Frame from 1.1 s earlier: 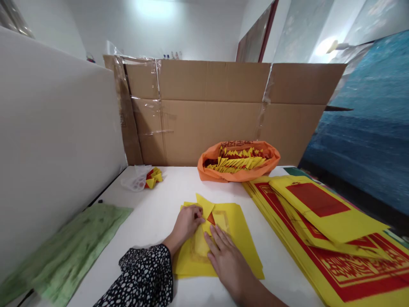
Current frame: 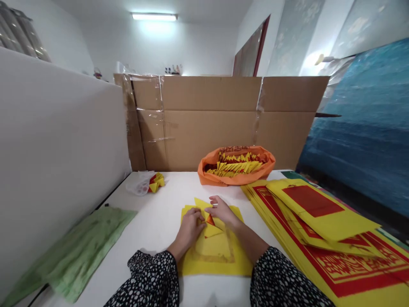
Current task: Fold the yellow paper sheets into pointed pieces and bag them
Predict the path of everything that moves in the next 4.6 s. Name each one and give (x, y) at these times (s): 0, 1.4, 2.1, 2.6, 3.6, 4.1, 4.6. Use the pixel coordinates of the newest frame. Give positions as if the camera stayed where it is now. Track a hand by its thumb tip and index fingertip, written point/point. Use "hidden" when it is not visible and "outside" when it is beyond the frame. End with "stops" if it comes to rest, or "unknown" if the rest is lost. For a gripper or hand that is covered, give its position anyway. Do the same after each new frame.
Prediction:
left hand: (203, 223)/(205, 222) (209, 238)/(215, 229) (209, 222)/(209, 224) (208, 221)/(208, 224) (216, 229)/(215, 215) unknown
right hand: (207, 209)/(210, 198) (218, 231)/(218, 233) (209, 265)/(209, 237) (212, 263)/(209, 235) unknown

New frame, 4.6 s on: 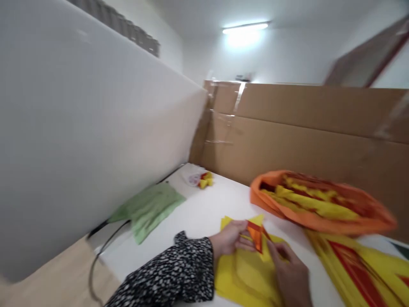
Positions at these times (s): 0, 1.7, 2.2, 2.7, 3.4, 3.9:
folded yellow and red paper piece: (256, 234) (264, 237) (260, 241) (256, 245) (255, 230) (256, 229)
left hand: (254, 220)/(259, 230) (269, 251)/(268, 238) unknown

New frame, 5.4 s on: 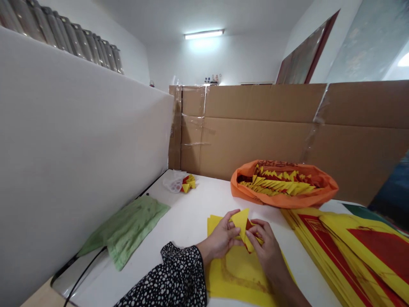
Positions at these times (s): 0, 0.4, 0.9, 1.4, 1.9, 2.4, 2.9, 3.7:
folded yellow and red paper piece: (243, 228) (239, 226) (242, 229) (235, 224) (246, 173) (260, 176) hidden hidden
left hand: (242, 229)/(240, 212) (241, 227)/(234, 209) (247, 239)/(231, 209) (240, 230)/(222, 202) (232, 232)/(233, 217) (234, 237)/(234, 223) (238, 242)/(235, 228) (256, 304)/(257, 255)
right hand: (249, 231)/(248, 237) (249, 232)/(250, 237) (246, 237)/(254, 234) (243, 233)/(246, 228) (255, 174)/(250, 174) (268, 179)/(265, 179) (250, 179)/(253, 181) (292, 293)/(286, 265)

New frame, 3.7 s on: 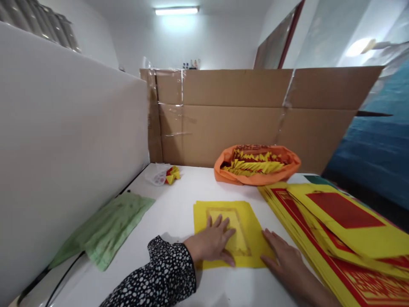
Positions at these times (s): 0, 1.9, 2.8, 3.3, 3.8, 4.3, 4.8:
yellow paper sheet with red panel: (228, 232) (228, 232) (231, 238) (229, 235) (232, 247) (226, 234) (226, 239)
left hand: (237, 269)/(237, 230) (230, 283)/(235, 278) (230, 280)/(232, 270) (230, 269)/(231, 267) (227, 237)/(227, 233) (235, 248)/(237, 231) (235, 250)/(238, 229)

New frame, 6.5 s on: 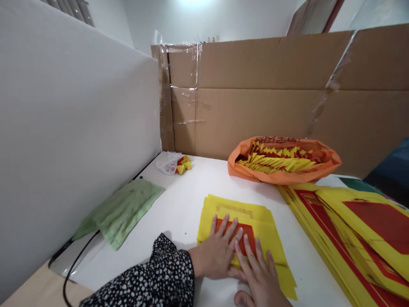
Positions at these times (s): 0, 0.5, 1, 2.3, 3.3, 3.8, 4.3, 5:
yellow paper sheet with red panel: (235, 238) (235, 238) (239, 223) (241, 215) (242, 216) (242, 217) (245, 219) (246, 219)
left hand: (247, 279)/(244, 230) (210, 248)/(223, 235) (221, 245)/(231, 237) (215, 214)/(216, 207) (222, 228)/(231, 219) (239, 258)/(236, 226) (237, 252)/(240, 227) (234, 238)/(237, 213)
right hand: (229, 293)/(236, 248) (268, 275)/(268, 245) (259, 230)/(243, 220) (232, 223)/(234, 217) (234, 219)/(227, 219) (242, 227)/(239, 218) (249, 241)/(240, 234) (255, 245)/(248, 222)

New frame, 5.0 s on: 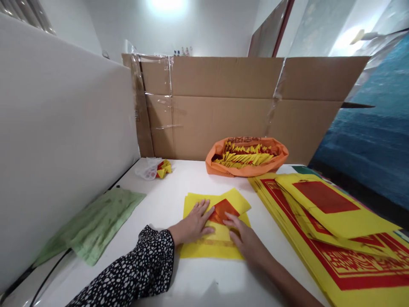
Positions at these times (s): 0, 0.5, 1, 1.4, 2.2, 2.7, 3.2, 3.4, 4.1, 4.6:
left hand: (214, 231)/(216, 208) (216, 223)/(215, 208) (213, 222)/(216, 209) (205, 215)/(214, 205) (204, 229)/(213, 225) (198, 209)/(203, 194) (204, 218)/(207, 216) (206, 223)/(210, 214) (209, 230)/(211, 214) (225, 230)/(225, 226)
right hand: (231, 232)/(224, 214) (229, 221)/(228, 211) (238, 238)/(224, 226) (229, 227)/(226, 227) (228, 212)/(221, 204) (212, 211)/(214, 216) (215, 215)/(210, 212) (215, 214)/(209, 211) (218, 218)/(211, 215) (250, 197)/(248, 202)

